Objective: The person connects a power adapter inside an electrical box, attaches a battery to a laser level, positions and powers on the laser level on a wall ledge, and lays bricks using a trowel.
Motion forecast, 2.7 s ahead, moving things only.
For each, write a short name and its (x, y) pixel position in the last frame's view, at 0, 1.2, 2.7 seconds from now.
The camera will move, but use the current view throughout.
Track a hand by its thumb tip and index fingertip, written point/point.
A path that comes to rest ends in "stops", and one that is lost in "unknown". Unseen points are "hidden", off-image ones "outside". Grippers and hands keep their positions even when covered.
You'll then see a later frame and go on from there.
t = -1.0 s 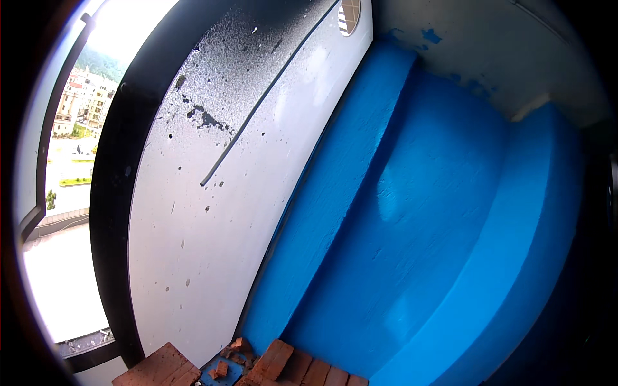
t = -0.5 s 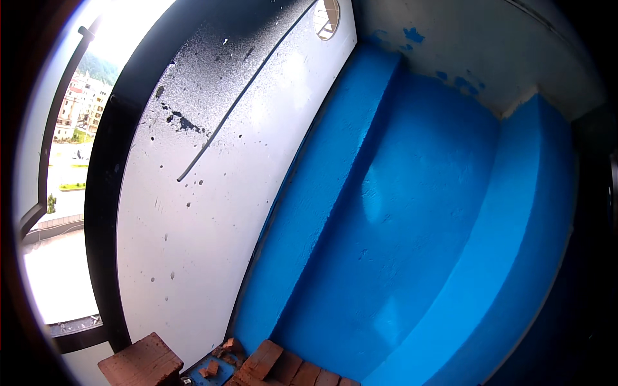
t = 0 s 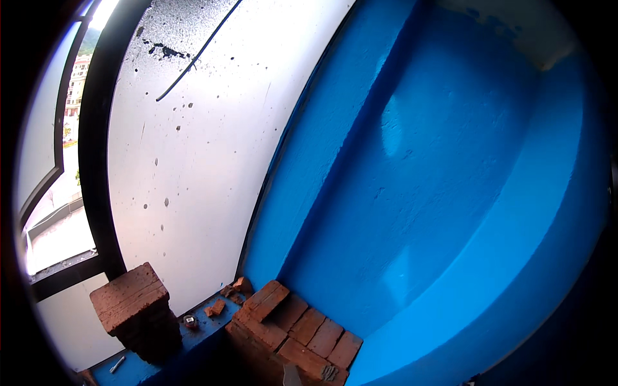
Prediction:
red clay brick: (133, 303) (134, 305) (227, 337)
metal bricklaying trowel: (292, 376) outside (344, 351)
left hand: outside (160, 333)/(158, 334) (221, 341)/(230, 336)
right hand: outside outside (316, 360)/(308, 366)

